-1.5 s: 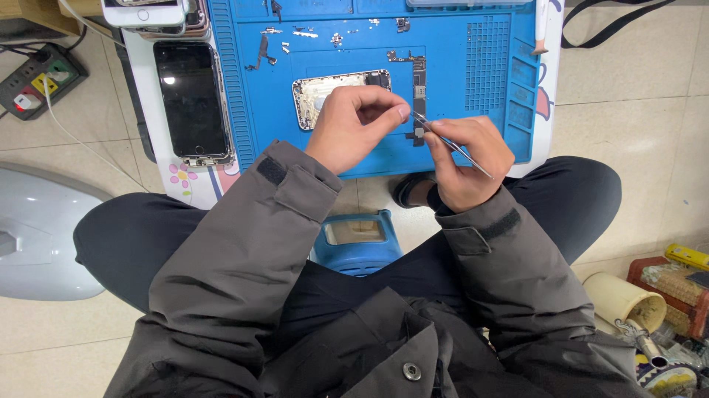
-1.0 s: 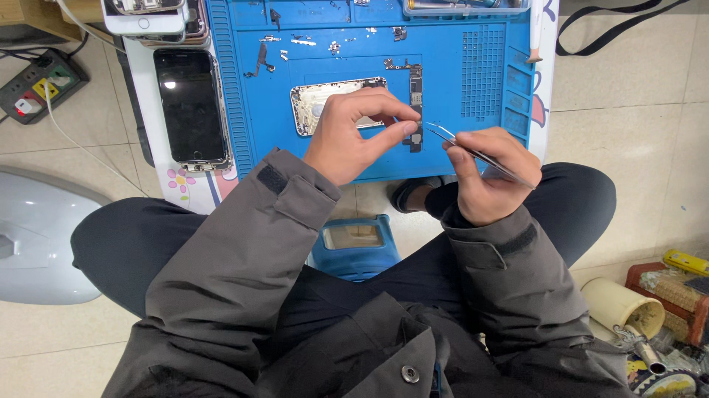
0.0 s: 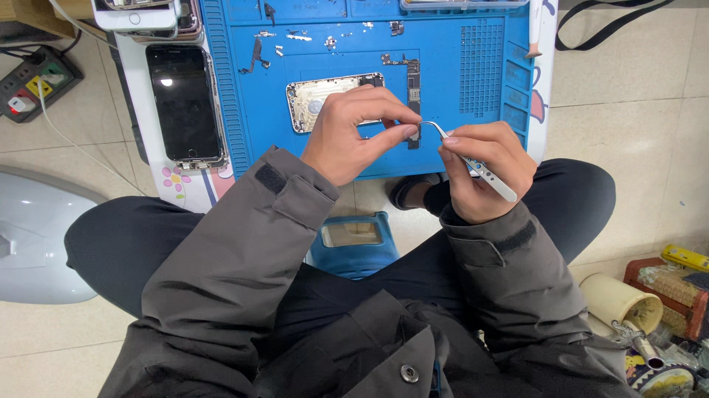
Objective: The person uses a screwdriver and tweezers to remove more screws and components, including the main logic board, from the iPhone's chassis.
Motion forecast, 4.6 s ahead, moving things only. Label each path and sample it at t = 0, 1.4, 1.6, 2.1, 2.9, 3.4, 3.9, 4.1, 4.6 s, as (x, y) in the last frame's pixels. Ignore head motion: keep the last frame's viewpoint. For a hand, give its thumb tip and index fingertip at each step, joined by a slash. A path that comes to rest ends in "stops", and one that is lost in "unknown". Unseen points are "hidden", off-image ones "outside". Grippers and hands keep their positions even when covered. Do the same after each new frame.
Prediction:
curved metal tweezers: (472, 161) (468, 160) (466, 159) (462, 158) (449, 153) (443, 150) stops
left hand: (413, 122)/(422, 122) (411, 121)/(420, 121) (410, 121)/(421, 123) (408, 123)/(419, 124) (397, 121)/(406, 125) (394, 118)/(403, 120) (394, 117)/(403, 117) stops
right hand: (440, 138)/(441, 143) (433, 140)/(438, 138) (433, 139)/(438, 137) (430, 140)/(436, 137) (423, 140)/(425, 137) (422, 137)/(421, 136) stops

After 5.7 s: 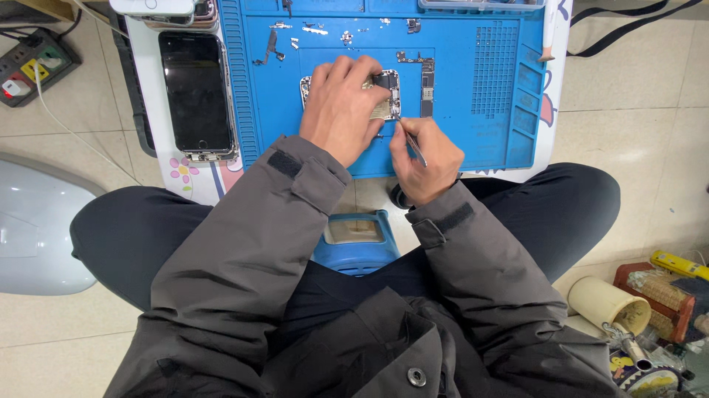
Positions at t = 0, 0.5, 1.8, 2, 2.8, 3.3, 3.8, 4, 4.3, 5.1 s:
curved metal tweezers: (412, 143) (414, 134) (412, 131) (412, 131) (416, 131) (422, 126) (418, 128) (418, 128) (418, 129) (477, 105)
right hand: (400, 126)/(400, 126) (404, 120)/(404, 123) (404, 117)/(405, 118) (404, 117)/(405, 118) (405, 118)/(407, 118) (410, 117)/(412, 111) (407, 119)/(408, 114) (407, 119)/(408, 114) (408, 118)/(408, 115) (468, 99)/(466, 87)

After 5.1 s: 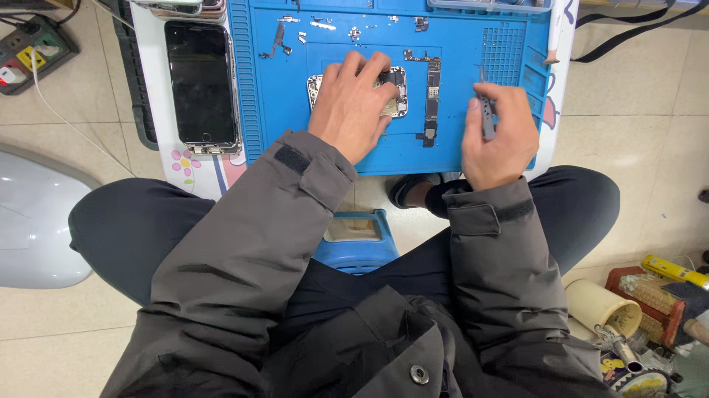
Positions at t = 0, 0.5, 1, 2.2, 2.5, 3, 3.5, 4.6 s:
curved metal tweezers: (485, 105) (473, 107) (470, 114) (470, 114) (470, 114) (470, 114) hidden hidden
blue precision screwdriver: hidden outside outside outside outside (496, 55) (480, 61) (431, 85)
right hand: (475, 99)/(475, 87) (465, 119)/(465, 96) (501, 79)/(497, 63) outside outside (496, 44)/(506, 39) (459, 63)/(463, 58) (418, 90)/(424, 82)

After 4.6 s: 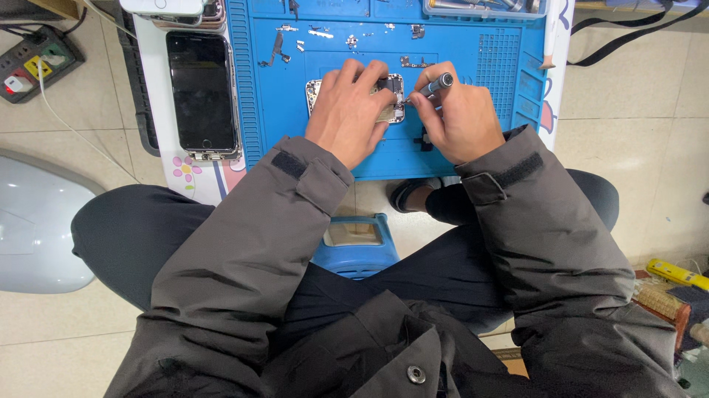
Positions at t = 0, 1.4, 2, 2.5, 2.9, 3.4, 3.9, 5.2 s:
blue precision screwdriver: (428, 91) (465, 73) (465, 72) (464, 73) (465, 72) (465, 72) (463, 74) (427, 88)
left hand: (384, 122)/(388, 102) (410, 103)/(406, 94) (409, 100)/(403, 100) (410, 100)/(404, 101) (411, 100)/(400, 103) (410, 101)/(401, 104) (411, 108)/(399, 96) (392, 117)/(386, 105)
right hand: (416, 96)/(422, 88) (459, 72)/(456, 67) (457, 77)/(455, 69) (456, 74)/(456, 70) (455, 74)/(456, 71) (456, 74)/(456, 70) (454, 73)/(454, 70) (416, 93)/(420, 87)

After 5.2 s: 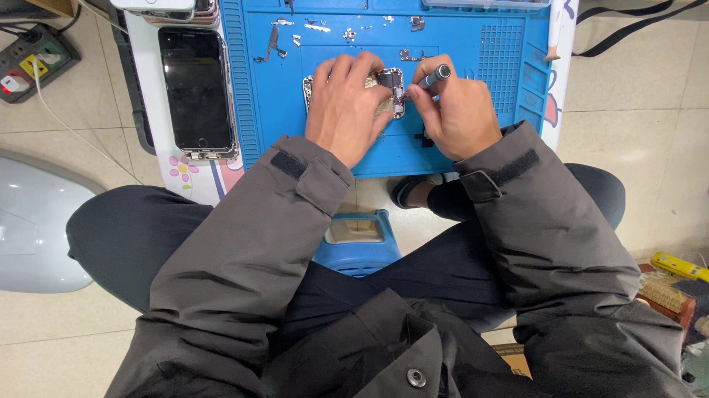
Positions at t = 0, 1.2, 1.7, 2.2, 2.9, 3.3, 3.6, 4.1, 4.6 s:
blue precision screwdriver: (427, 82) (422, 85) (416, 88) (410, 91) stops
right hand: (415, 87)/(419, 82) (402, 85)/(416, 64) (390, 76)/(403, 73) (417, 69)/(410, 65) (406, 68)/(406, 60) (408, 68)/(413, 62) (412, 72)/(412, 69) (407, 72)/(410, 66) (412, 75)/(413, 73)

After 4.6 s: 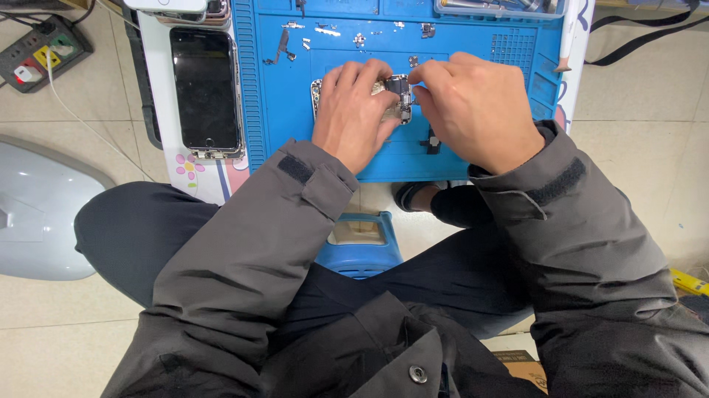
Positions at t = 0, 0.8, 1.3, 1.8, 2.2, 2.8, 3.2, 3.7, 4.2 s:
blue precision screwdriver: (418, 102) (417, 101) (417, 102) (423, 102) (507, 54) outside outside outside outside
right hand: (421, 83)/(422, 80) (419, 81)/(432, 89) (422, 84)/(420, 84) (425, 91)/(421, 79) (515, 40)/(513, 24) outside outside outside outside

